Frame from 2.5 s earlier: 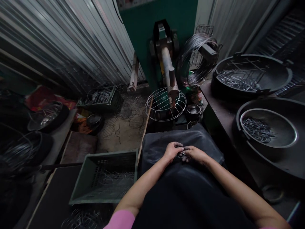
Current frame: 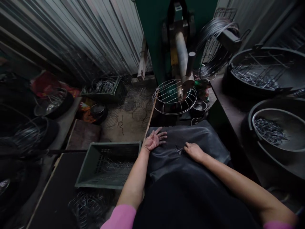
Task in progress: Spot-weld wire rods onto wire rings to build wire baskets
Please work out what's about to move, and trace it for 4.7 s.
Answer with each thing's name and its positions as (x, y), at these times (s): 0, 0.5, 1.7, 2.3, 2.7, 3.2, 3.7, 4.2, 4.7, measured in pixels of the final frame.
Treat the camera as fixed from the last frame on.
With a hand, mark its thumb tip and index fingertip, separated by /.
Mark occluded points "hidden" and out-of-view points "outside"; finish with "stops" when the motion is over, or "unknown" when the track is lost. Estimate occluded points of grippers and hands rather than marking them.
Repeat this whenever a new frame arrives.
short wire rod: hidden hidden (197, 142) (209, 133) (202, 135) (193, 143) (196, 145) (198, 144) (198, 143)
left hand: (155, 129)/(162, 127) (155, 130)/(162, 127) (182, 132)/(186, 130) (151, 108)/(152, 109) (158, 94)/(158, 98) (159, 94)/(157, 98) (160, 94)/(156, 99) (159, 100)/(154, 103) (159, 101)/(154, 105)
right hand: (187, 150)/(186, 151) (189, 148)/(189, 149) (196, 144)/(193, 143) (209, 135)/(207, 131) (203, 138)/(202, 135) (195, 151)/(191, 147) (197, 147)/(196, 146) (201, 147)/(196, 146) (200, 145)/(200, 144)

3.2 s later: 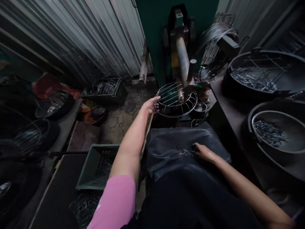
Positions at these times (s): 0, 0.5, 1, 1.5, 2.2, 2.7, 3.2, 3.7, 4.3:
short wire rod: (194, 145) (197, 147) (199, 146) (199, 145) (212, 136) (198, 113) (186, 108) (187, 108) (219, 109)
left hand: (160, 97)/(158, 101) (162, 97)/(157, 101) (160, 102)/(155, 106) (160, 104)/(156, 108) (162, 102)/(157, 106) (165, 100)/(159, 103) (164, 99)/(158, 102) (166, 100)/(160, 104) (167, 102)/(161, 109)
right hand: (196, 153)/(192, 149) (197, 149)/(196, 148) (201, 149)/(197, 148) (201, 147)/(201, 146) (210, 138)/(209, 136) (200, 117)/(197, 115) (185, 109)/(184, 110) (186, 111)/(185, 111) (220, 110)/(219, 109)

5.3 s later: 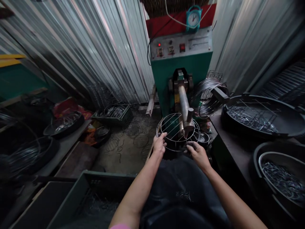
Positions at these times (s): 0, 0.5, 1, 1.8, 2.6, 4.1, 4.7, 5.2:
right hand: (187, 145)/(185, 144) (187, 144)/(185, 143) (195, 145)/(193, 141) (207, 175)/(206, 172) (206, 171)/(206, 170) (186, 145)/(185, 143) (196, 142)/(194, 140) (194, 143)/(191, 141)

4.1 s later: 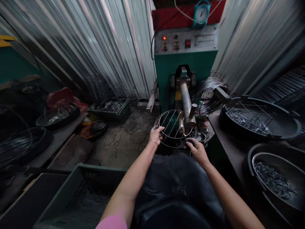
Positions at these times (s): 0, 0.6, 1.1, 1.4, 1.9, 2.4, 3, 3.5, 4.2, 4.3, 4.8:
left hand: (165, 127)/(159, 128) (164, 128)/(160, 131) (164, 129)/(159, 132) (165, 129)/(160, 132) (161, 120)/(157, 123) (161, 127)/(156, 130) (164, 129)/(158, 131) (164, 128)/(158, 131) (165, 128)/(159, 132) (164, 127)/(160, 132) (145, 154)/(148, 154)
right hand: (186, 142)/(185, 141) (196, 139)/(193, 137) (193, 141)/(190, 139) (190, 143)/(193, 136) unknown

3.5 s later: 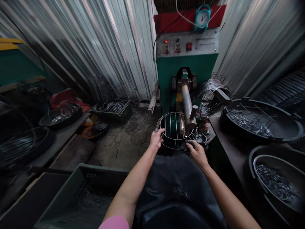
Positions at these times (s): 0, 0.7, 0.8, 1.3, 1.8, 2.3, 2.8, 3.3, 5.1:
left hand: (165, 129)/(159, 132) (166, 129)/(160, 133) (165, 128)/(160, 133) (145, 154)/(149, 154) (150, 155)/(149, 153) (152, 153)/(150, 151) (152, 155)/(150, 152) (152, 155)/(150, 152) (163, 127)/(161, 129)
right hand: (186, 143)/(185, 142) (187, 140)/(184, 140) (187, 142)/(185, 139) (268, 211)/(260, 206) (264, 179)/(266, 180) (229, 175)/(226, 170) (187, 195)/(186, 199) (195, 190)/(195, 191) (205, 181)/(206, 179)

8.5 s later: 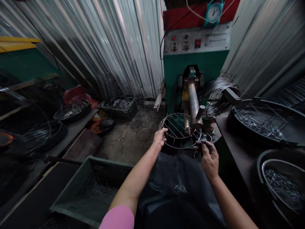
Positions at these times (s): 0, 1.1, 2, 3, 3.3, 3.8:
left hand: (168, 129)/(163, 131) (172, 128)/(166, 128) (172, 127)/(166, 130) (172, 129)/(166, 130) (174, 128)/(167, 129) (175, 127)/(168, 128)
right hand: (201, 144)/(200, 142) (191, 143)/(189, 142) (190, 140)/(189, 140) (189, 144)/(187, 144) (191, 143)/(189, 143) (191, 140)/(190, 140)

